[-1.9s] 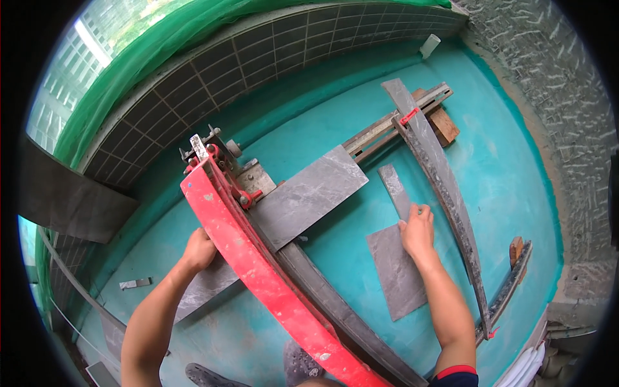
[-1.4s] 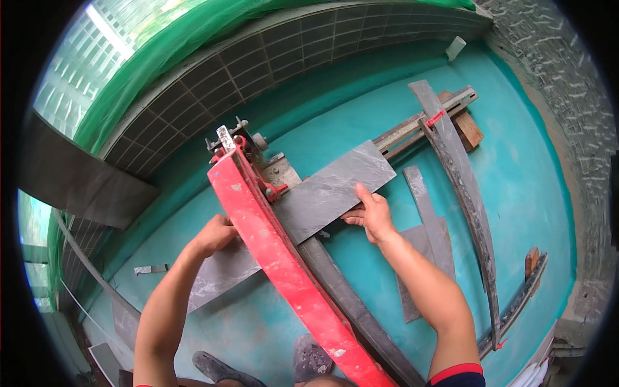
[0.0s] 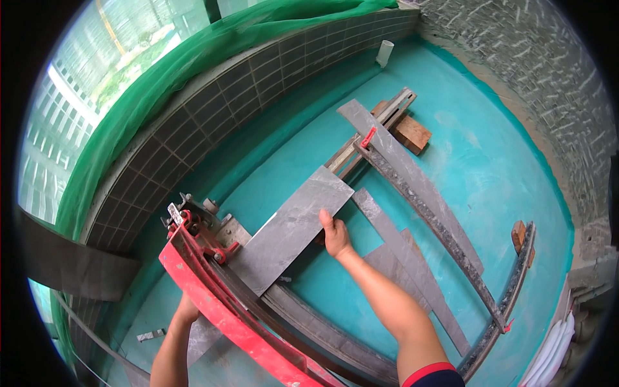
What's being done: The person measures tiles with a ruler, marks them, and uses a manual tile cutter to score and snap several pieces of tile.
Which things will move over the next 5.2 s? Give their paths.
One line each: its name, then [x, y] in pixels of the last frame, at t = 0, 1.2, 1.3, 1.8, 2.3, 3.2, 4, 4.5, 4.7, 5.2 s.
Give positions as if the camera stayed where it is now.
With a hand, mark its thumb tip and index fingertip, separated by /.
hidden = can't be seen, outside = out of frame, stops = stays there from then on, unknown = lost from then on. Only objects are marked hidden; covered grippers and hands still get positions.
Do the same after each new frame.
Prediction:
long grey tile plank: [256, 261] [265, 258] [268, 258] [248, 291] [253, 294] [256, 300] [245, 305] [91, 289] [69, 239] [116, 210]
red tile cutter handle: [227, 324] [227, 324] [227, 324] [207, 337] [286, 334] [308, 315] [286, 266] [287, 272] [300, 273] [299, 317]
left hand: [215, 295]/[210, 283] [222, 283]/[222, 281] [225, 281]/[224, 285] [235, 277]/[232, 277] [235, 277]/[235, 273] [239, 274]/[237, 274] [243, 279]/[242, 275] [85, 260]/[90, 264] [60, 213]/[65, 211] [82, 198]/[88, 195]
right hand: [324, 213]/[320, 229] [332, 205]/[322, 220] [335, 206]/[329, 225] outside/[357, 384] outside outside [362, 382]/[374, 360] [334, 380]/[352, 363] [336, 382]/[355, 357] [421, 289]/[440, 269]

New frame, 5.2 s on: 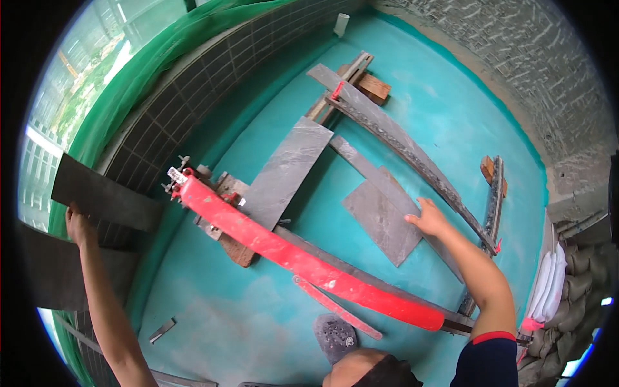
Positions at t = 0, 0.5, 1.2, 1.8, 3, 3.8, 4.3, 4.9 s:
short grey rectangular tile piece: [287, 169] [287, 169] [287, 169] [287, 169] hidden outside outside outside
narrow grey tile strip: [401, 198] [397, 197] [278, 38] [315, 105] hidden hidden hidden hidden
left hand: [70, 201]/[75, 199] [81, 206]/[70, 210] [230, 296]/[235, 267] outside [168, 362]/[163, 357] outside outside outside
right hand: [406, 218]/[419, 199] [403, 216]/[413, 206] [407, 174]/[417, 115] [339, 128]/[339, 116] unknown

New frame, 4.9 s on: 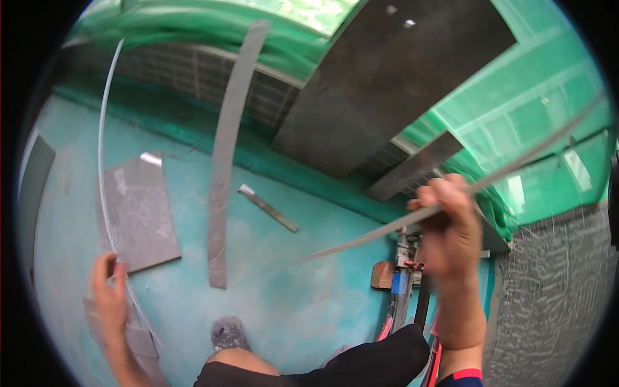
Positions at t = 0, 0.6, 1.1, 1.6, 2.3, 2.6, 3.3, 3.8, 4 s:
narrow grey tile strip: [450, 201] [342, 240] [329, 276] [359, 269] [382, 265] [389, 266] [394, 268] [397, 273] [396, 273]
left hand: [121, 273]/[115, 267] [275, 280]/[289, 254] [280, 277]/[289, 273] [325, 277]/[331, 269] [349, 272]/[347, 262] [362, 278]/[358, 262] [369, 279]/[363, 263] [373, 279]/[365, 263] [374, 279]/[366, 264]
right hand: [445, 189]/[451, 190] [376, 292]/[372, 280] [462, 335]/[458, 336] [436, 346]/[431, 347] [423, 354]/[419, 355] [419, 357]/[415, 358] [429, 370]/[422, 361] [439, 378]/[436, 379] [436, 383]/[432, 384]

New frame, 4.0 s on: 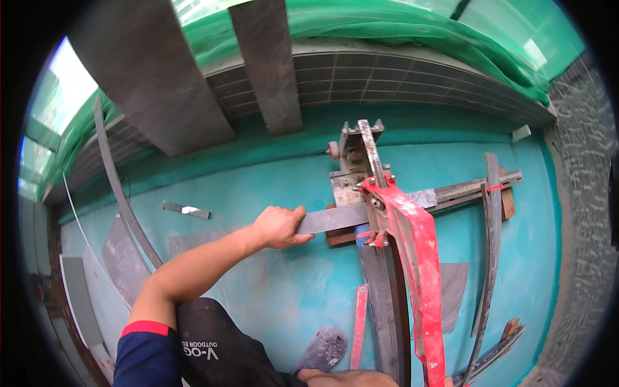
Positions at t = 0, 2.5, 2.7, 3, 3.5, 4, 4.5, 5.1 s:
narrow grey tile strip: [350, 215] [129, 348] [156, 357] [162, 357] [159, 372] [67, 286] [126, 168] [130, 187]
long narrow grey tile strip: [120, 193] [120, 193] [120, 193] [120, 193] [120, 193] [120, 193] [131, 184] [133, 191]
small grey tile offcut: hidden hidden hidden [264, 191] [255, 178] [208, 195] stops
left hand: [310, 237]/[295, 220] [134, 347]/[131, 354] [159, 355]/[155, 361] [165, 356]/[163, 361] [158, 364]/[163, 374] [65, 285]/[70, 283] [116, 149]/[115, 161] [115, 189]/[113, 184]

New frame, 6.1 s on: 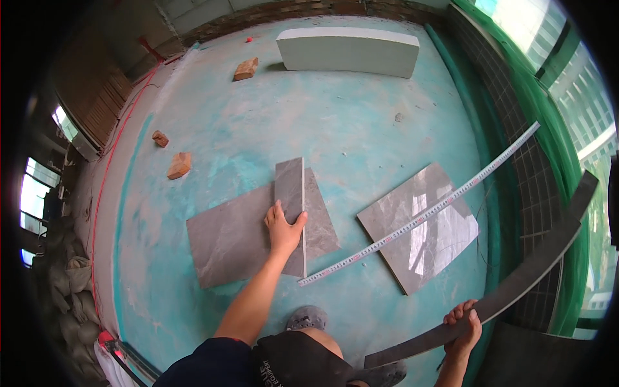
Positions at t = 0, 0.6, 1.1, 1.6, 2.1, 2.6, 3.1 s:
short grey rectangular tile piece: [290, 208] [416, 251] [400, 223] [346, 235] [254, 259] [257, 225] [266, 217]
narrow grey tile strip: [498, 300] [437, 256] [416, 240] [371, 237] [266, 249] [274, 241] [278, 235]
long narrow grey tile strip: [498, 303] [436, 259] [415, 240] [362, 242] [281, 259] [279, 240] [277, 238]
left hand: [304, 216]/[279, 203] [416, 258]/[428, 259] [415, 246]/[426, 243] [366, 248]/[379, 239] [234, 247]/[242, 240] [237, 239]/[242, 235] [243, 237]/[260, 247]
right hand: [475, 310]/[468, 307] [428, 286]/[425, 288] [405, 274]/[428, 270] [435, 294]/[457, 273] [401, 281]/[409, 256] [435, 280]/[442, 270] [427, 301]/[428, 292]

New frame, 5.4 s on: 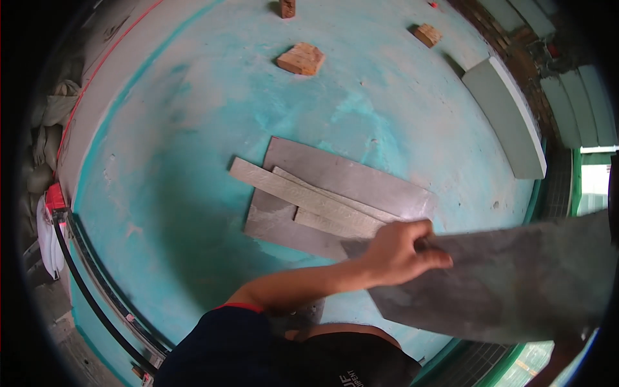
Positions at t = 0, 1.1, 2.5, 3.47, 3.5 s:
large grey tile slab: [493, 281] [371, 215] [362, 207] stops
left hand: [448, 264]/[421, 249] [288, 160]/[266, 164] [273, 292]/[277, 292] [331, 279]/[337, 267] [337, 281]/[343, 270]

